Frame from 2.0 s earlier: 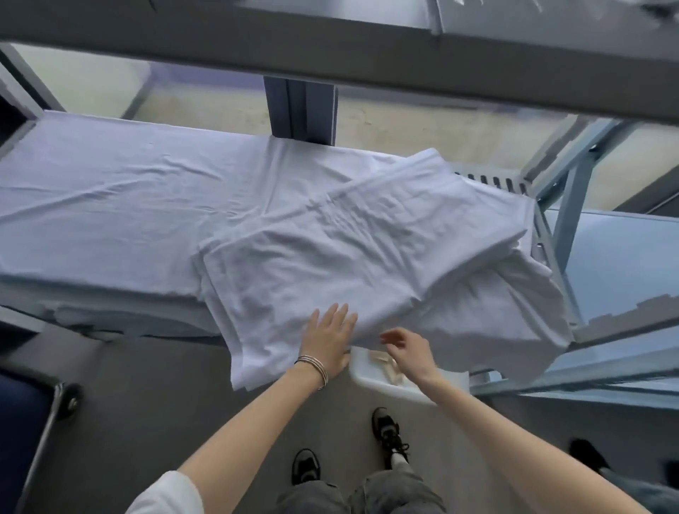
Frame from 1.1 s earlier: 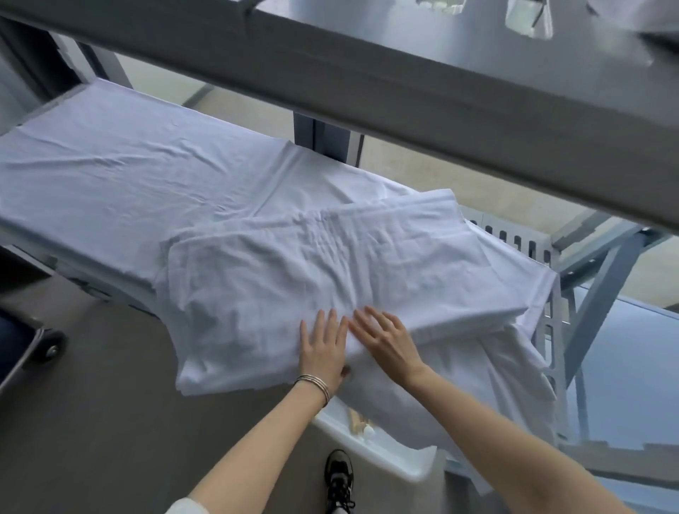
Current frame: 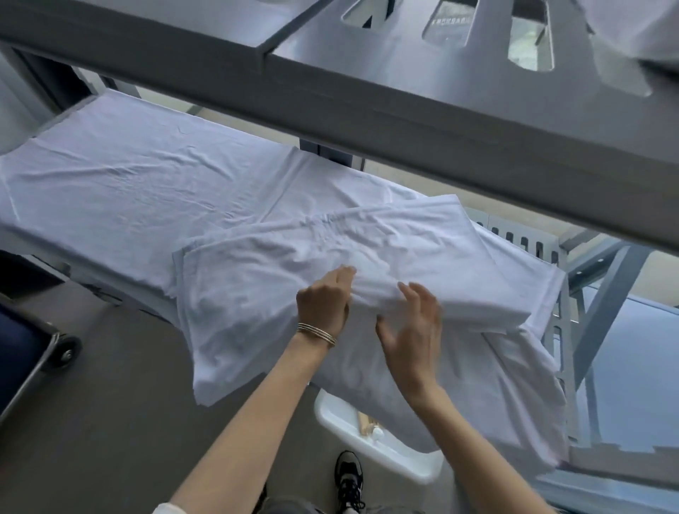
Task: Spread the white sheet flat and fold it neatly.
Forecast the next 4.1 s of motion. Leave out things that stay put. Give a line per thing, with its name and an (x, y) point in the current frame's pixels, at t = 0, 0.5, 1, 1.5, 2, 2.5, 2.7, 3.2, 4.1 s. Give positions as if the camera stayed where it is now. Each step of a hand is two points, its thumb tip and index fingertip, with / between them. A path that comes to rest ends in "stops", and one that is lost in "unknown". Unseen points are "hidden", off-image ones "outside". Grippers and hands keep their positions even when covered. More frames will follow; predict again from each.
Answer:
white sheet: (345, 276) (332, 281) (320, 291) (318, 268) (299, 279) (308, 280) (297, 272) (244, 284) (262, 184)
left hand: (337, 305)/(350, 285) (338, 336)/(351, 302) (313, 242)/(310, 211) (321, 201)/(326, 203) (286, 227)/(331, 185) (274, 229)/(296, 230) (271, 220)/(289, 217) (209, 213)/(227, 191) (153, 134)/(174, 118)
right hand: (384, 318)/(397, 286) (369, 327)/(357, 310) (380, 338)/(369, 330) (364, 343)/(354, 310) (301, 345)/(336, 316) (324, 327)/(331, 313) (294, 349)/(311, 325) (312, 324)/(334, 289) (394, 268)/(376, 220)

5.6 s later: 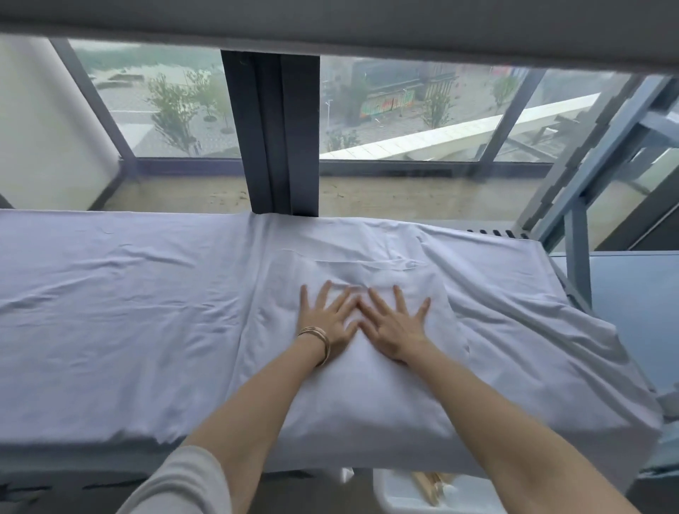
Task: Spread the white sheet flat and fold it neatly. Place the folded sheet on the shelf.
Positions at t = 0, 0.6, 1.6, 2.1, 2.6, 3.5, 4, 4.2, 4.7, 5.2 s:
white sheet: (355, 344) (366, 345) (357, 353) (361, 291) (380, 290) hidden hidden hidden hidden hidden
left hand: (359, 317)/(358, 291) (310, 320)/(294, 294) (325, 427)/(350, 395) (319, 324)/(332, 295) (296, 323)/(304, 286) unknown
right hand: (359, 318)/(358, 293) (433, 364)/(423, 327) (417, 414)/(382, 372) (424, 383)/(393, 294) (441, 354)/(415, 299) unknown

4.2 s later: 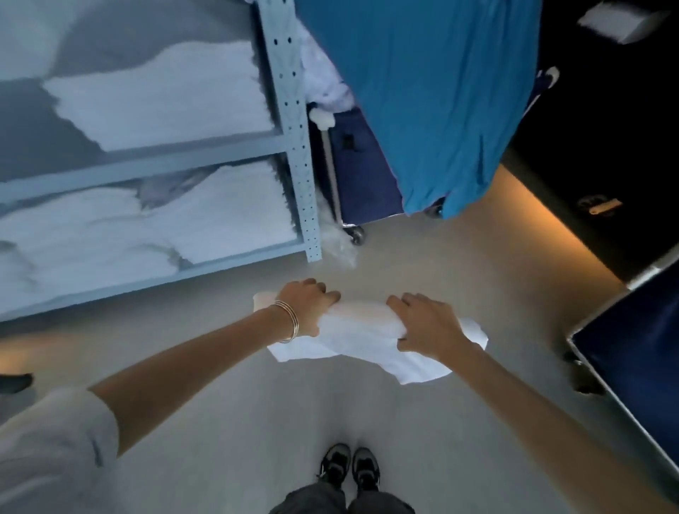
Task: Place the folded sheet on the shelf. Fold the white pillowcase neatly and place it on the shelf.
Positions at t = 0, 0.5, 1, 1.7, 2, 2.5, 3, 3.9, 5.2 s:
white sheet: (366, 337) (205, 342) (47, 311) outside outside outside outside outside hidden
left hand: (315, 318)/(332, 295) (181, 360)/(189, 324) (49, 329)/(63, 295) outside outside outside outside (104, 182)/(123, 170) outside
right hand: (397, 335)/(389, 300) (263, 321)/(246, 297) (145, 294)/(128, 270) (38, 190)/(17, 167) outside outside (48, 178)/(32, 163) (138, 206)/(152, 179) outside

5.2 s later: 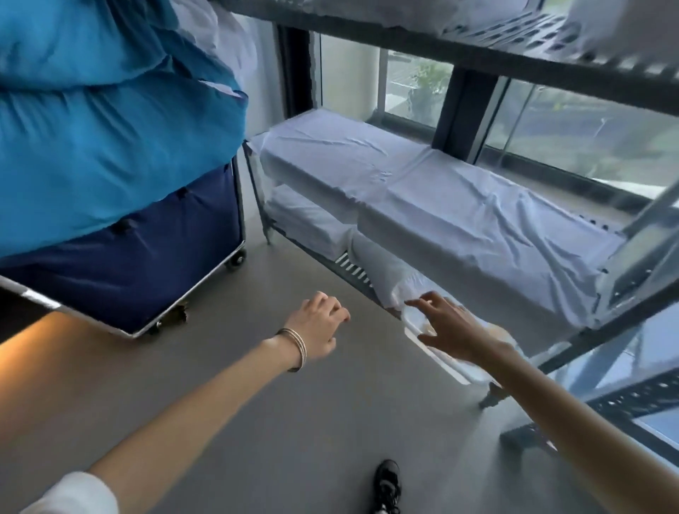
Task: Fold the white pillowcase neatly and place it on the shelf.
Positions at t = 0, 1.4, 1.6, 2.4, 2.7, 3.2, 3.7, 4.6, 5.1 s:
white pillowcase: (414, 201) (414, 201) (414, 201) (414, 201) (414, 201) (414, 201) (357, 152) (349, 146) (374, 155)
left hand: (339, 330)/(350, 309) (309, 181)/(314, 174) (292, 171)/(296, 164) (289, 156)/(292, 149) (278, 145)/(272, 145) (277, 137)/(265, 130) (272, 134)/(269, 132) (298, 140)/(304, 139) (336, 155)/(343, 150)
right hand: (415, 334)/(404, 298) (357, 184)/(348, 167) (337, 169)/(326, 156) (308, 148)/(299, 149) (304, 154)/(295, 151) (302, 154)/(292, 150) (308, 154)/(304, 149) (330, 124)/(331, 131) (370, 134)/(371, 139)

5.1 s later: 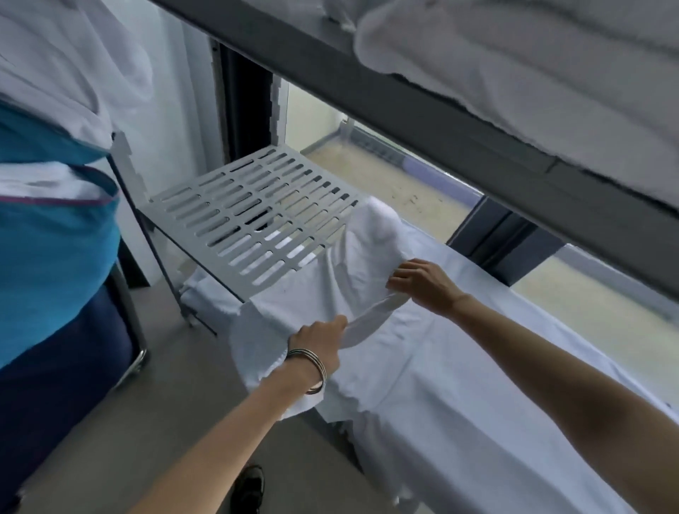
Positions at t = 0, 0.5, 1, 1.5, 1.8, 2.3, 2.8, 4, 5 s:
white pillowcase: (408, 350) (481, 430) (577, 513) outside (602, 492) (589, 495) (535, 450) (439, 369) (488, 407)
left hand: (326, 343)/(340, 322) (460, 468)/(469, 438) outside outside outside outside/(544, 494) (487, 472)/(472, 430) (524, 474)/(512, 427) (467, 470)/(472, 451)
right hand: (394, 286)/(395, 292) (538, 392)/(519, 385) outside/(678, 511) outside outside outside outside/(513, 479) (569, 468)/(527, 430) (517, 475)/(510, 423)

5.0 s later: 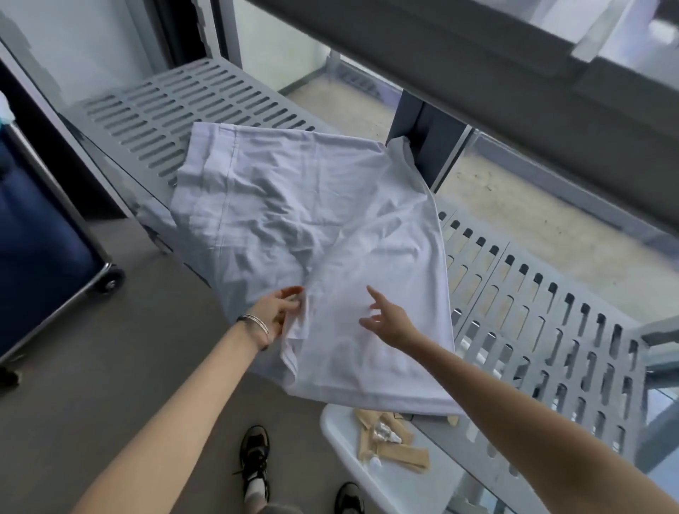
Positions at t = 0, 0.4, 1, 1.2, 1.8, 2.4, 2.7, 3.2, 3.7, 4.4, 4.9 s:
white pillowcase: (324, 254) (316, 252) (310, 249) (321, 256) (328, 260) (323, 258) (326, 261) (314, 246) (286, 242) (283, 246) (222, 258)
left hand: (298, 306)/(303, 290) (291, 287)/(297, 273) (333, 322)/(342, 301) (379, 398)/(378, 341) (369, 398)/(371, 403) (334, 419)/(355, 366) (335, 368)/(346, 357) (291, 346)/(286, 326) (207, 337)/(209, 331) (157, 344)/(180, 325) (58, 334)/(71, 341)
right hand: (360, 321)/(368, 285) (312, 273)/(314, 275) (397, 298)/(403, 288) (420, 372)/(428, 360) (464, 402)/(464, 393) (406, 448)/(395, 376) (395, 394)/(377, 368) (392, 340)/(383, 329) (342, 314)/(340, 295) (359, 359)/(342, 338) (344, 381)/(336, 364)

